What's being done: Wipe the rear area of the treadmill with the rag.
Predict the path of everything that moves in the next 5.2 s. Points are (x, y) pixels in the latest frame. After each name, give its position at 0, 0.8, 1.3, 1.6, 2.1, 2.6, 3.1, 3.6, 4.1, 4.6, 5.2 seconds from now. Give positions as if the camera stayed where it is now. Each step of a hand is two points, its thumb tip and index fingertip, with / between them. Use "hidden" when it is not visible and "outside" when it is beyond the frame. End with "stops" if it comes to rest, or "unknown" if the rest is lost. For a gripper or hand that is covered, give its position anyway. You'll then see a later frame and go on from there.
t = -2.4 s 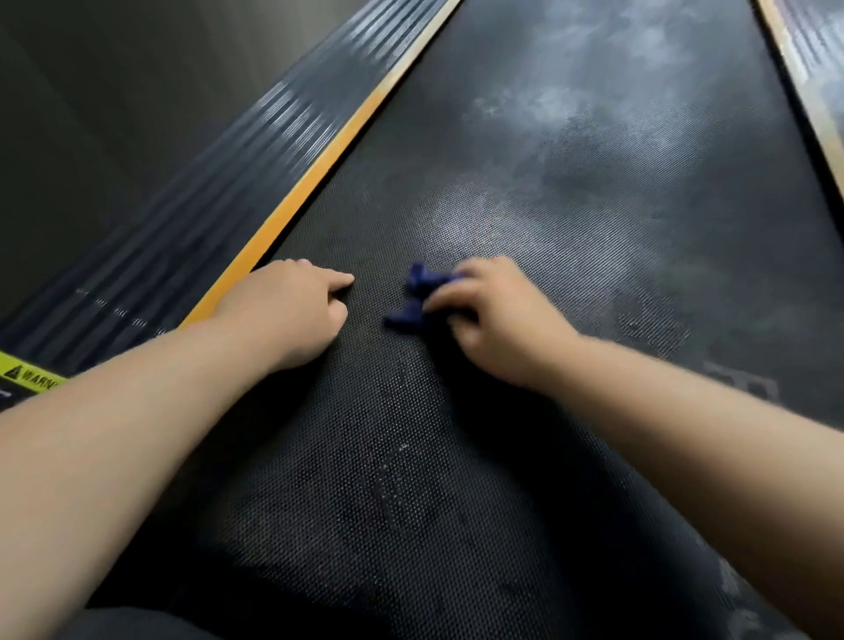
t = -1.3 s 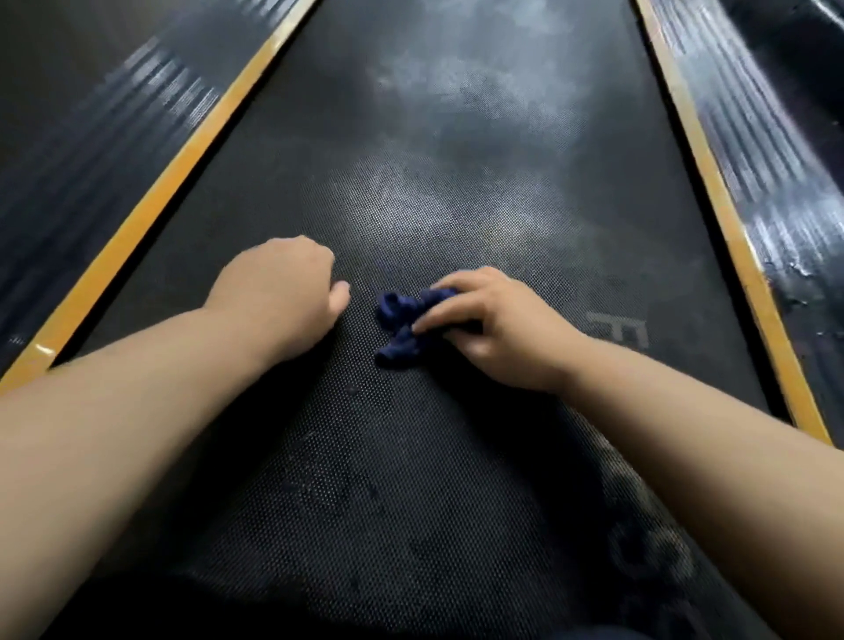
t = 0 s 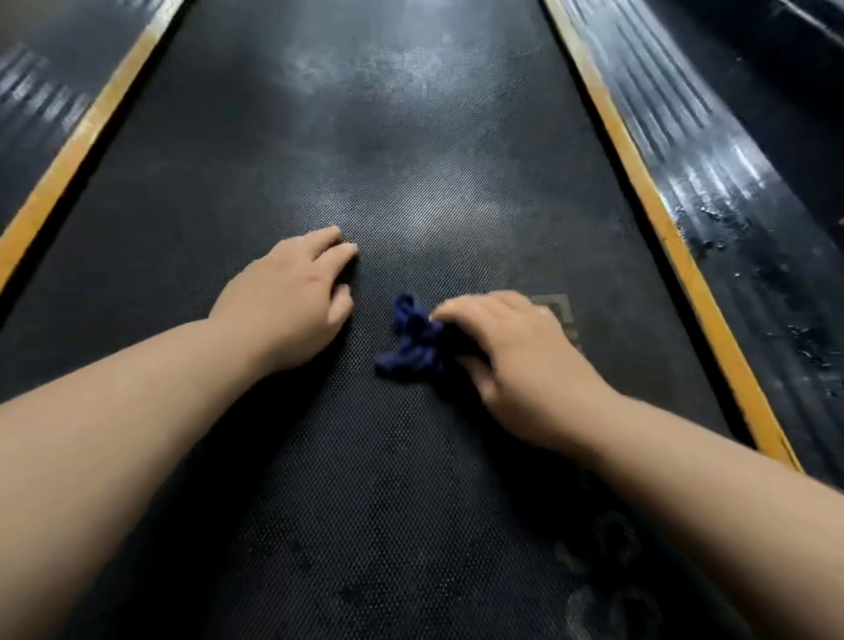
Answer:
dark blue rag: (419, 340) (452, 239) (487, 247) (561, 227) (591, 361) (594, 287) (646, 279) (639, 236) (695, 374) (689, 392) (627, 297)
left hand: (348, 285)/(352, 246) (394, 283)/(414, 251) (456, 289)/(458, 251) (584, 279)/(586, 195) (564, 382)/(613, 360) (585, 302)/(605, 276) (616, 279)/(644, 266) (629, 252)/(651, 220) (696, 389)/(696, 353) (679, 396)/(698, 358) (611, 300)/(636, 268)
right hand: (452, 357)/(426, 321) (478, 253)/(457, 244) (516, 264)/(489, 232) (616, 276)/(592, 189) (694, 326)/(699, 260) (704, 332)/(703, 261) (716, 331)/(714, 280) (746, 341)/(726, 283) (809, 415)/(763, 346) (813, 443)/(781, 365) (811, 439)/(778, 363)

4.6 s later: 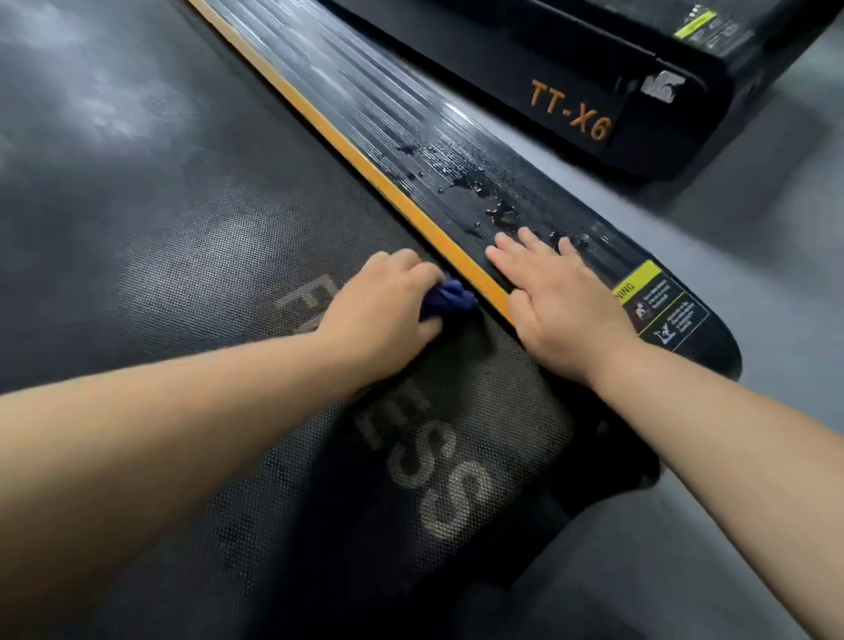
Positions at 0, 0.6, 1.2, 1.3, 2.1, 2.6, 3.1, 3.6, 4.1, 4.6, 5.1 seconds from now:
dark blue rag: (446, 297) (377, 247) (286, 265) (354, 289) (451, 286) (469, 311) (463, 439) (504, 431) (466, 395) (410, 452) (369, 537)
left hand: (439, 305)/(440, 268) (365, 257)/(371, 221) (283, 277)/(266, 242) (352, 302)/(338, 265) (444, 297)/(436, 262) (467, 332)/(458, 292) (374, 428)/(365, 364) (312, 414)/(273, 357) (255, 479)/(212, 427) (190, 617)/(124, 562) outside/(124, 608)
right hand: (516, 290)/(487, 244) (514, 288)/(485, 244) (512, 296)/(472, 262) (507, 296)/(465, 262) (566, 305)/(526, 273) (581, 324)/(535, 292) (479, 445)/(453, 408) (521, 464)/(493, 433) (484, 411)/(468, 391) (420, 471)/(398, 442) (390, 564)/(366, 533)

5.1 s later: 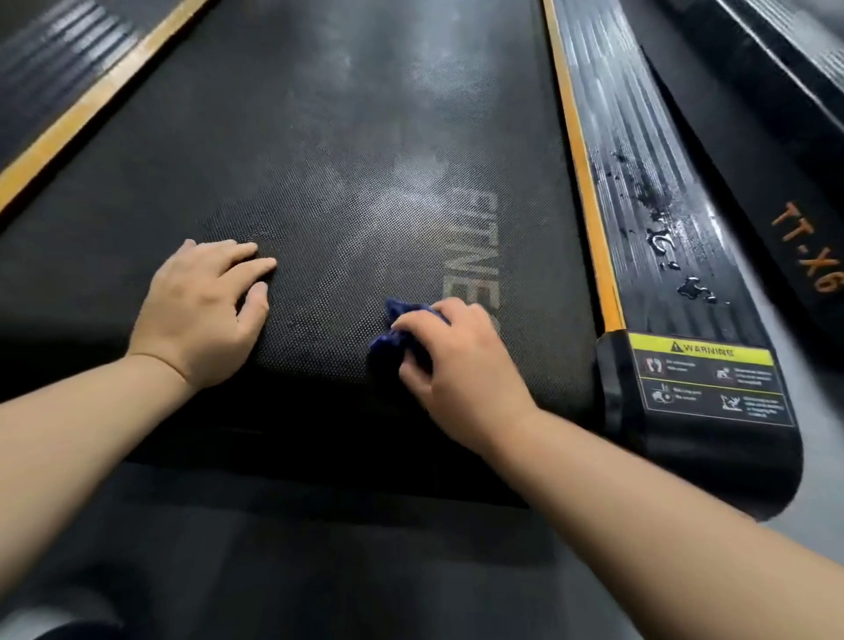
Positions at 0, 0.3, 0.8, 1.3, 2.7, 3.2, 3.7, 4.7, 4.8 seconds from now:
dark blue rag: (402, 333) (438, 279) (395, 282) (336, 281) (349, 256) (268, 297) (256, 313) (165, 269) (149, 282)
left hand: (262, 281)/(263, 264) (213, 266)/(192, 225) (129, 277)/(118, 258) (125, 282)/(122, 263) (121, 285)/(119, 260) (120, 286)/(120, 265) (119, 285)/(120, 268) (200, 275)/(188, 273) (171, 284)/(159, 287)
right hand: (402, 355)/(401, 333) (434, 290)/(437, 270) (393, 300)/(391, 288) (341, 290)/(344, 279) (347, 273)/(345, 261) (277, 322)/(260, 302) (265, 338)/(247, 317) (377, 269)/(371, 248) (375, 272)/(370, 252)

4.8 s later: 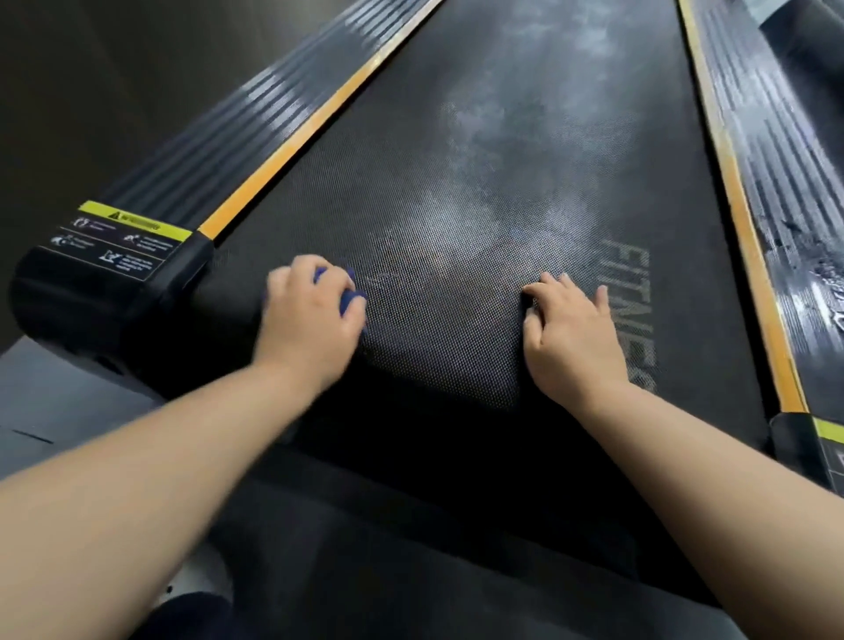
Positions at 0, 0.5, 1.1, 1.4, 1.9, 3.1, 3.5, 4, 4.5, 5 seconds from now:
dark blue rag: (336, 290) (297, 277) (478, 311) (394, 255) (458, 290) (363, 181) (354, 179) (332, 193) (302, 252) (323, 243)
left hand: (356, 295)/(339, 296) (323, 274)/(312, 274) (503, 334)/(502, 315) (418, 272)/(414, 261) (471, 315)/(473, 299) (372, 192)/(371, 183) (364, 189)/(362, 181) (341, 201)/(340, 197) (305, 261)/(307, 252) (331, 221)/(349, 191)
right hand: (530, 310)/(523, 291) (535, 314)/(525, 287) (555, 316)/(534, 296) (555, 321)/(532, 298) (558, 321)/(531, 298) (510, 269)/(498, 251) (510, 267)/(498, 249) (506, 267)/(494, 256) (503, 268)/(499, 272) (461, 255)/(468, 236)

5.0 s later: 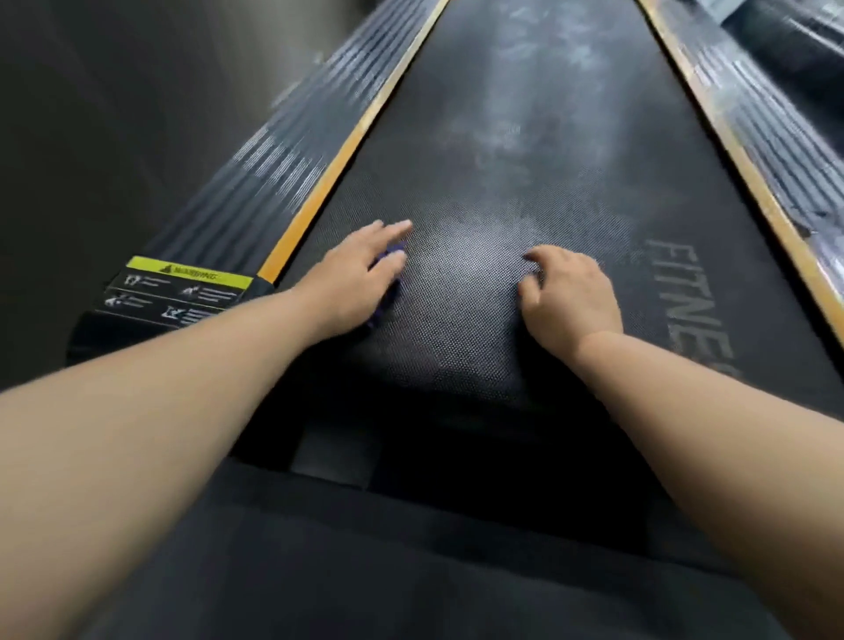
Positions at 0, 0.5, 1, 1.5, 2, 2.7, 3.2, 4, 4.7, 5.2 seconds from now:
dark blue rag: (386, 276) (370, 230) (391, 236) (347, 247) (338, 214) (320, 231) (298, 301) (353, 348) (399, 244) (372, 231)
left hand: (397, 253)/(407, 221) (276, 255)/(286, 228) (275, 253)/(287, 228) (272, 250)/(284, 224) (272, 250)/(285, 223) (271, 249)/(286, 223) (234, 277)/(252, 252) (301, 300)/(311, 280) (287, 301)/(310, 280) (287, 299)/(309, 286)
right hand: (528, 274)/(528, 254) (379, 247)/(379, 225) (396, 239)/(393, 220) (356, 249)/(347, 230) (336, 219)/(341, 204) (309, 237)/(323, 226) (291, 311)/(305, 289) (356, 360)/(361, 331) (404, 252)/(410, 236) (380, 238)/(388, 221)

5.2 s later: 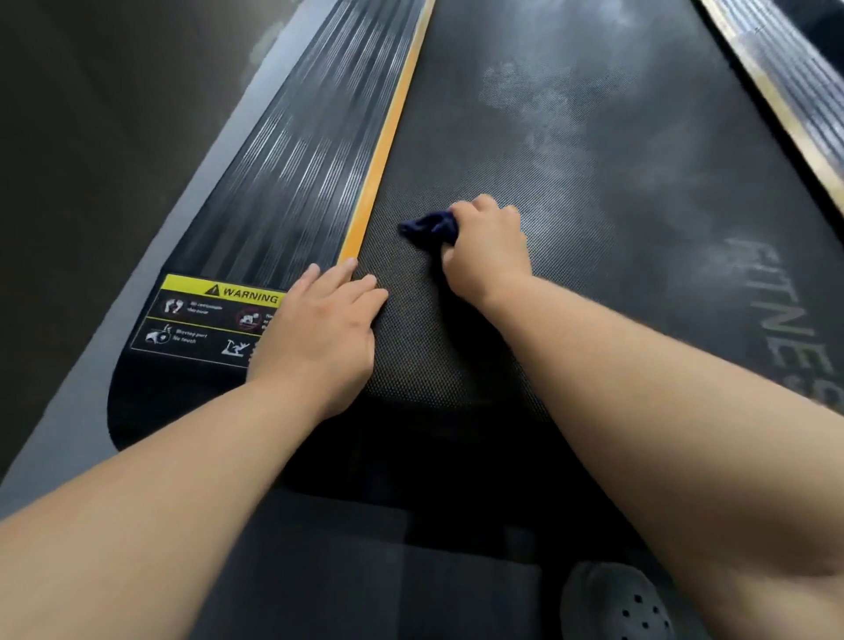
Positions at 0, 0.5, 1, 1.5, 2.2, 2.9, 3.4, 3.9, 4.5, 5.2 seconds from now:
dark blue rag: (434, 228) (570, 256) (748, 343) (753, 344) (629, 469) (379, 442) (499, 448) (688, 465) outside outside
left hand: (365, 323)/(374, 299) (354, 331)/(367, 305) (483, 325)/(488, 303) (509, 319)/(503, 295) (494, 449)/(497, 381) (329, 421)/(322, 347) (373, 470)/(374, 395) (544, 461)/(564, 385) (752, 506)/(754, 431) outside
right hand: (446, 238)/(451, 217) (577, 259)/(585, 242) (768, 359)/(790, 349) (783, 352)/(790, 336) (663, 485)/(628, 432) (392, 461)/(380, 434) (526, 473)/(493, 434) (735, 489)/(688, 445) outside outside

